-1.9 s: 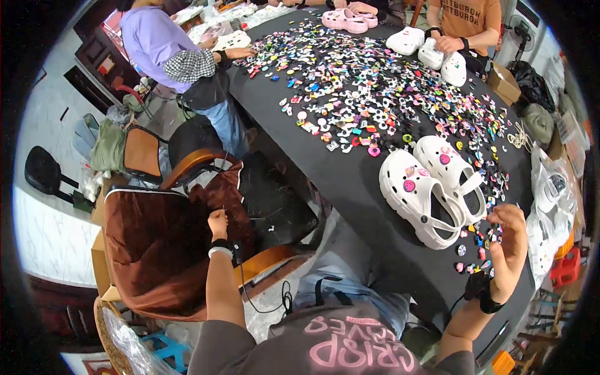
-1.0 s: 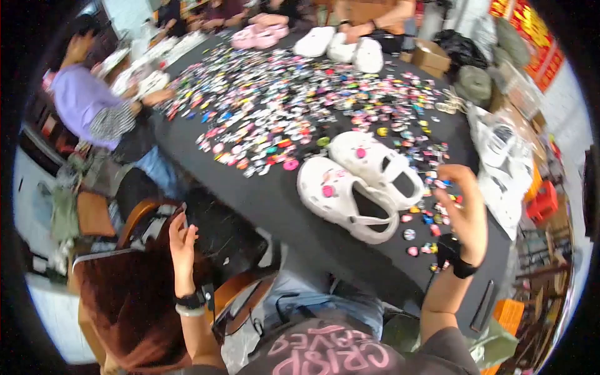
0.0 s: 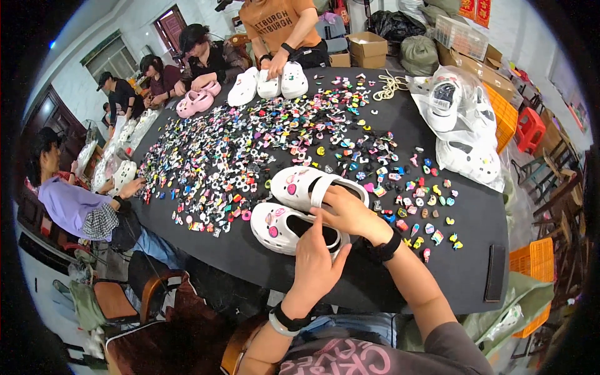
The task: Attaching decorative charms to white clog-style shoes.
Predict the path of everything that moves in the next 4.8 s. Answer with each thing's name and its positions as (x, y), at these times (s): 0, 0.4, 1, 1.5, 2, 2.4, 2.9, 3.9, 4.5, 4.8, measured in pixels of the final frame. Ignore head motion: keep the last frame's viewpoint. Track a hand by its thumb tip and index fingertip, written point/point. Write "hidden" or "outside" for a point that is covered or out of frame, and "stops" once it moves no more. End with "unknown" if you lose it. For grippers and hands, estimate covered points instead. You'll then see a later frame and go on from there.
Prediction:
white clog: (314, 190) (314, 191) (308, 254) (302, 262) (280, 254) (285, 254) (285, 255) (284, 254) (288, 253) (289, 252)
white clog: (289, 231) (284, 227) (264, 240) (268, 225) (270, 211) (265, 217) stops
ringed planet charm: hidden hidden (315, 241) (308, 250) (283, 250) (295, 258) (295, 259) (300, 251) (355, 221) (347, 220)
pale pink round charm: (292, 179) (290, 182) (301, 232) (297, 235) (282, 233) (294, 241) stops
magenta smiley charm: (292, 189) (287, 194) (289, 239) (285, 238) (273, 229) (283, 235) stops
left hand: (347, 248)/(317, 215) (347, 241)/(306, 206) (281, 282)/(260, 247) (271, 261)/(273, 239) (253, 245)/(254, 215) (237, 271)/(239, 263) (285, 263)/(281, 246) (283, 257)/(281, 240) stops
right hand: (316, 212)/(314, 199) (312, 215)/(314, 215) (292, 313)/(278, 283) (323, 345)/(294, 333) (328, 334)/(297, 313) (319, 274)/(330, 263) (310, 272)/(315, 258) (303, 250)/(312, 249) (355, 222)/(362, 216) (346, 226)/(356, 217)

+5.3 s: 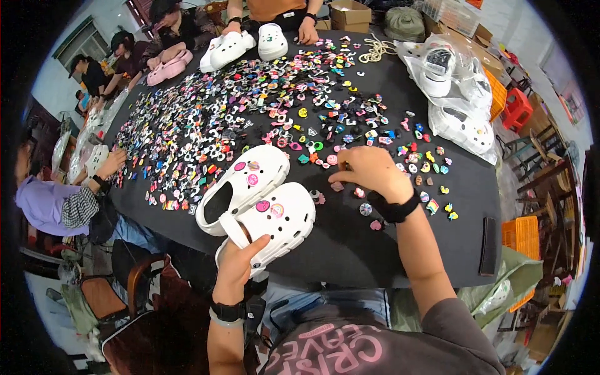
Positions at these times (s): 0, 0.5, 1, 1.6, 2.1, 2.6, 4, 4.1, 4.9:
white clog: (272, 225) (264, 231) (267, 253) (272, 251) (273, 249) (274, 251) (280, 248) (280, 248) (268, 254)
pale pink round charm: (277, 210) (280, 218) (289, 239) (294, 241) (288, 234) (288, 220) (394, 124) stops
magenta smiley charm: (262, 205) (263, 214) (275, 231) (280, 231) (275, 230) (274, 226) (273, 235) (271, 235) (276, 237)
left hand: (267, 238)/(258, 213) (269, 246)/(265, 216) (273, 263)/(274, 237) (273, 273)/(288, 238) (267, 270)/(282, 238) (268, 266)/(280, 234) (271, 273)/(277, 239) (271, 273)/(277, 239) (277, 263)/(278, 241)
right hand: (334, 182)/(348, 171) (279, 238)/(293, 209) (291, 261)/(298, 232) (286, 258)/(301, 231) (283, 233)/(297, 231) (291, 221)/(298, 219) (392, 125)/(395, 121) (389, 127)/(393, 123) (278, 256)/(272, 229)

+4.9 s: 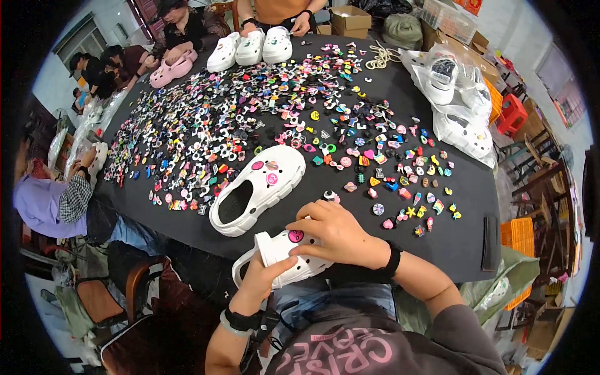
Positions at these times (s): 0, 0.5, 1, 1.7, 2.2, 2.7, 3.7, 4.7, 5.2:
left hand: (295, 261)/(293, 240) (293, 264)/(291, 242) (293, 269)/(291, 246) (292, 263)/(290, 243) (292, 259)/(289, 239) (294, 253)/(289, 234) (289, 239)/(288, 230) (294, 239)/(292, 231) (295, 240)/(293, 233)
right hand: (298, 254)/(292, 227) (299, 254)/(297, 228) (297, 253)/(296, 230) (295, 233)/(299, 230) (300, 229)/(299, 226) (300, 227)/(294, 221) (298, 240)/(294, 227) (303, 232)/(297, 223) (307, 241)/(303, 234)

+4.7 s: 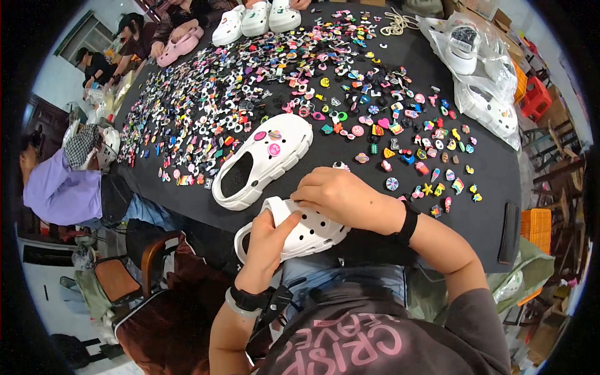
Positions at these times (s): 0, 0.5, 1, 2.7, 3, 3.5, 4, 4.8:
right hand: (307, 207)/(301, 197) (312, 216)/(307, 209) (303, 211)/(303, 203) (302, 195)/(298, 191) (302, 194)/(296, 191) (302, 197)/(296, 192) (310, 205)/(297, 193) (303, 203)/(301, 194)

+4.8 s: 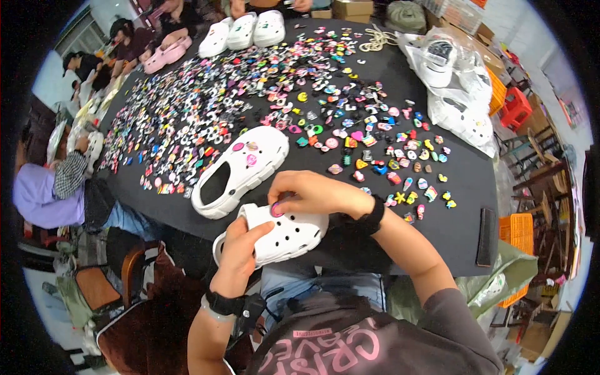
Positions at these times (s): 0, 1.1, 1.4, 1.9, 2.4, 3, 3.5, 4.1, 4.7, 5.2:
white clog: (279, 234) (268, 236) (266, 237) (274, 235) (278, 228) (279, 228) (282, 229) (282, 228) (280, 230) (258, 232)
magenta smiley charm: (277, 209) hidden hidden (285, 220) (316, 224) (325, 228) (340, 202) (312, 166) stops
left hand: (272, 225)/(269, 209) (262, 222)/(258, 206) (257, 221)/(257, 207) (270, 219)/(270, 206) (272, 224)/(270, 210) (271, 224)/(270, 211) (272, 227)/(271, 212) (273, 225)/(272, 211) (267, 230)/(267, 215) (239, 231)/(242, 216)
right hand: (279, 211)/(276, 203) (240, 215)/(258, 208) (251, 216)/(259, 211) (287, 217)/(281, 206) (325, 229)/(325, 219) (332, 234)/(334, 221) (341, 206)/(340, 201) (312, 166)/(313, 159) (347, 182)/(344, 174) (370, 209)/(358, 199)

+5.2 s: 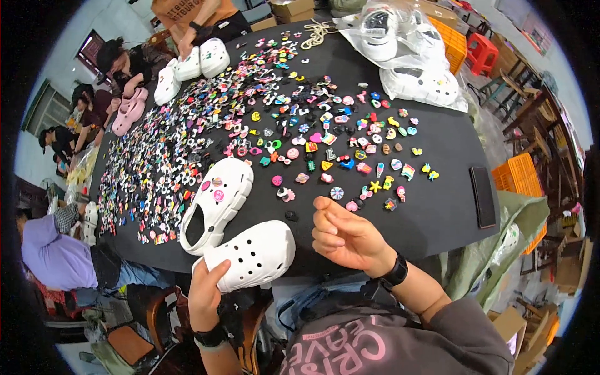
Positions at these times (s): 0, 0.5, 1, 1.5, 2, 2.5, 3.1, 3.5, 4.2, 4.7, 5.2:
white clog: (248, 257) (247, 255) (247, 255) (241, 257) (188, 249) (180, 239) stops
white clog: (216, 204) (216, 204) (224, 200) (155, 205) (134, 301) (227, 275) (246, 255) (242, 254) (244, 251) (246, 250) (248, 247)
left hand: (227, 262)/(229, 247) (214, 267)/(214, 253) (216, 211)/(214, 208) (140, 229)/(142, 213) (131, 333)/(129, 312) (214, 296)/(213, 281) (255, 273)/(257, 258) (248, 263)/(255, 255) (251, 258)/(262, 256) (249, 258)/(253, 247) (245, 257)/(251, 247)
right hand: (334, 212)/(319, 206) (332, 215)/(312, 206) (300, 270)/(291, 239) (278, 272)/(249, 232) (221, 261)/(193, 222) (267, 235)/(255, 207) (265, 275)/(255, 250) (262, 265)/(254, 244) (259, 250)/(257, 241) (256, 248)/(252, 237) (253, 244)/(251, 234)

